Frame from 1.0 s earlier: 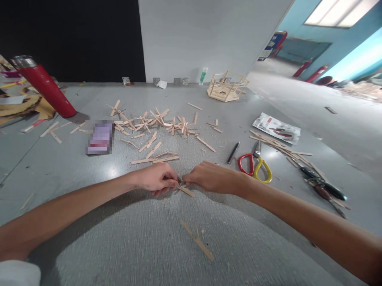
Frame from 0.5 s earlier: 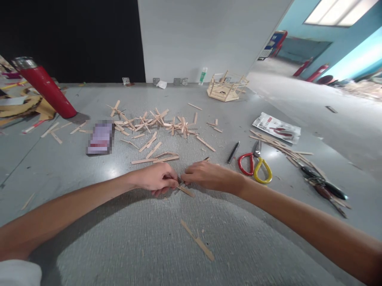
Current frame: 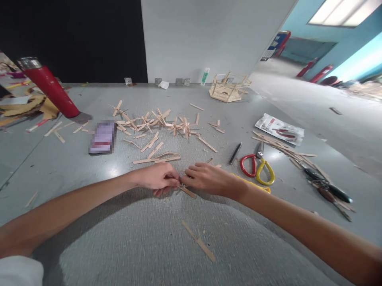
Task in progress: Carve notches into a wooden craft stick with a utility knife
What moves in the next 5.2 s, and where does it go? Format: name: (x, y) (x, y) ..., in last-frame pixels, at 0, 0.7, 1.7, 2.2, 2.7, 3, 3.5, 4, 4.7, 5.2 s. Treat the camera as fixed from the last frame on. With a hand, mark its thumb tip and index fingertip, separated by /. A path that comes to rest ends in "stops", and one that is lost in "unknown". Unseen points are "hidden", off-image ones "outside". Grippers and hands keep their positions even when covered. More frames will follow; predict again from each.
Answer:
wooden craft stick: (187, 191) (186, 187) (187, 188) (182, 185) (186, 188) (186, 189) (187, 183) (202, 182) (206, 167) (203, 165)
slim metal craft knife: hidden hidden hidden hidden hidden hidden (192, 173) (210, 170) (254, 162) (209, 170)
left hand: (180, 186)/(173, 192) (181, 184)/(173, 191) (182, 184)/(172, 191) (182, 184)/(172, 191) (180, 184)/(173, 190) (180, 184)/(173, 191) (184, 179)/(176, 187) (194, 184)/(190, 201) (191, 178)/(191, 192) (188, 178)/(189, 190)
right hand: (189, 179)/(191, 183) (199, 186)/(195, 190) (191, 183)/(195, 188) (198, 187)/(192, 192) (185, 182)/(189, 187) (186, 184)/(190, 189) (192, 174)/(193, 179) (201, 182)/(205, 186) (241, 165)/(231, 159) (210, 174)/(203, 157)

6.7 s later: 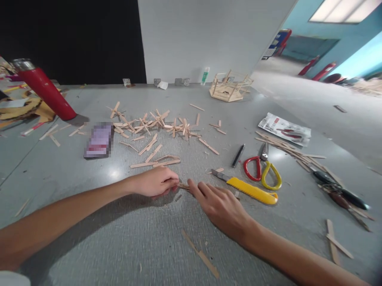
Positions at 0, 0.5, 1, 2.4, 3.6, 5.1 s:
right hand: (204, 193)/(187, 184) (205, 193)/(190, 182) (203, 189)/(198, 197) (200, 190)/(194, 192) (201, 190)/(196, 195) (192, 186)/(197, 189)

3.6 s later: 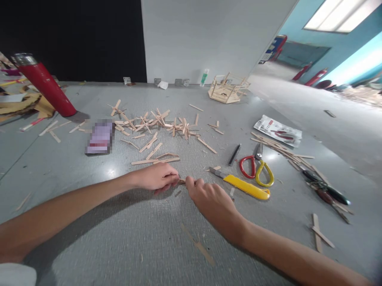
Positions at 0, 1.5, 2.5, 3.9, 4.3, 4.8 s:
wooden craft stick: (182, 181) (184, 184) (203, 185) (188, 172) (185, 172) (184, 175)
slim metal craft knife: hidden hidden (208, 199) (216, 183) (211, 187) (204, 182)
left hand: (181, 180)/(170, 190) (181, 183)/(169, 190) (182, 200)/(200, 203) (184, 178)/(176, 188) (182, 174)/(171, 185) (179, 175)/(170, 184)
right hand: (200, 186)/(194, 191) (191, 183)/(195, 185) (201, 197)/(200, 208) (207, 182)/(198, 178) (200, 180)/(194, 176) (201, 180)/(196, 183)

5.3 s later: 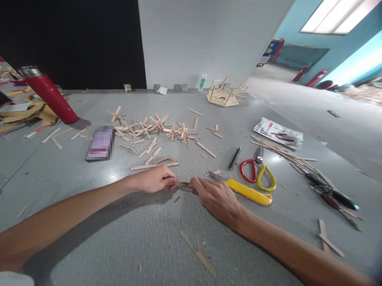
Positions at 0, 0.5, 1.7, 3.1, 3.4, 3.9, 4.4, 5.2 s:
wooden craft stick: (184, 185) (185, 185) (179, 183) (182, 184) (184, 185) (197, 184) (209, 187) (178, 182)
slim metal craft knife: (197, 183) (191, 179) hidden hidden hidden (206, 177) (247, 166) (216, 185)
left hand: (179, 182)/(169, 192) (180, 182)/(169, 191) (180, 182)/(168, 189) (181, 183)/(168, 190) (182, 184)/(172, 194) (192, 188)/(184, 204) (196, 194)/(193, 211) (175, 182)/(163, 188)
right hand: (193, 184)/(195, 190) (195, 182)/(194, 187) (194, 188)/(183, 180) (199, 185)/(185, 178) (187, 185)/(189, 179) (194, 183)/(203, 183) (237, 170)/(226, 160) (194, 187)/(184, 180)

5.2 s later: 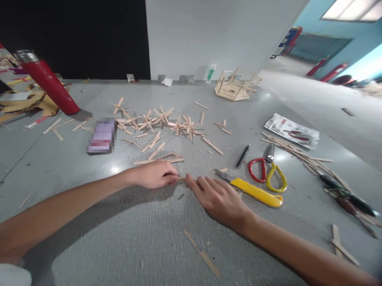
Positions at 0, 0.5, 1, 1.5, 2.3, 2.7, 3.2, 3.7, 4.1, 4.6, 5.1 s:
wooden craft stick: (183, 180) (181, 179) (181, 180) (187, 172) (185, 175) (187, 169) (225, 190) (193, 187) (188, 187) stops
slim metal craft knife: (225, 185) (211, 191) (211, 191) (230, 182) (228, 192) (230, 181) hidden hidden hidden hidden hidden
left hand: (180, 179)/(167, 185) (182, 182)/(169, 187) (181, 183)/(169, 188) (182, 175)/(173, 185) (186, 178)/(172, 184) (182, 171)/(176, 183) (192, 204)/(201, 186) (187, 186)/(178, 198) (183, 187)/(176, 197) (184, 187)/(174, 198) (183, 185)/(171, 194)
right hand: (199, 185)/(188, 177) (197, 187)/(186, 179) (199, 187)/(189, 178) (205, 178)/(199, 180) (205, 178)/(200, 183) (203, 175)/(199, 173) (216, 196)/(215, 202) (202, 190)/(204, 197) (202, 192)/(193, 185) (204, 193)/(193, 188) (206, 193)/(199, 198)

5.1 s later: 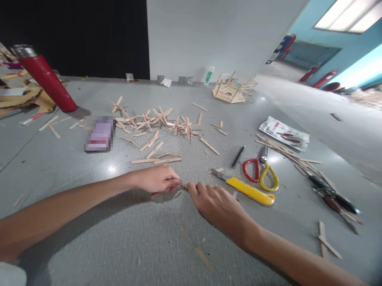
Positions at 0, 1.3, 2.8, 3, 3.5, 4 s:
wooden craft stick: (184, 187) (183, 184) (222, 216) (217, 204) (225, 220) (187, 183)
slim metal craft knife: hidden hidden hidden (224, 219) (218, 200) (215, 189)
left hand: (181, 184)/(169, 193) (182, 185)/(169, 191) (198, 228)/(197, 218) (195, 221)/(197, 205) (201, 240)/(199, 223) (179, 185)/(175, 196)
right hand: (203, 192)/(196, 197) (205, 190)/(198, 195) (208, 227)/(199, 239) (209, 211)/(202, 225) (210, 228)/(200, 242) (201, 188)/(196, 191)

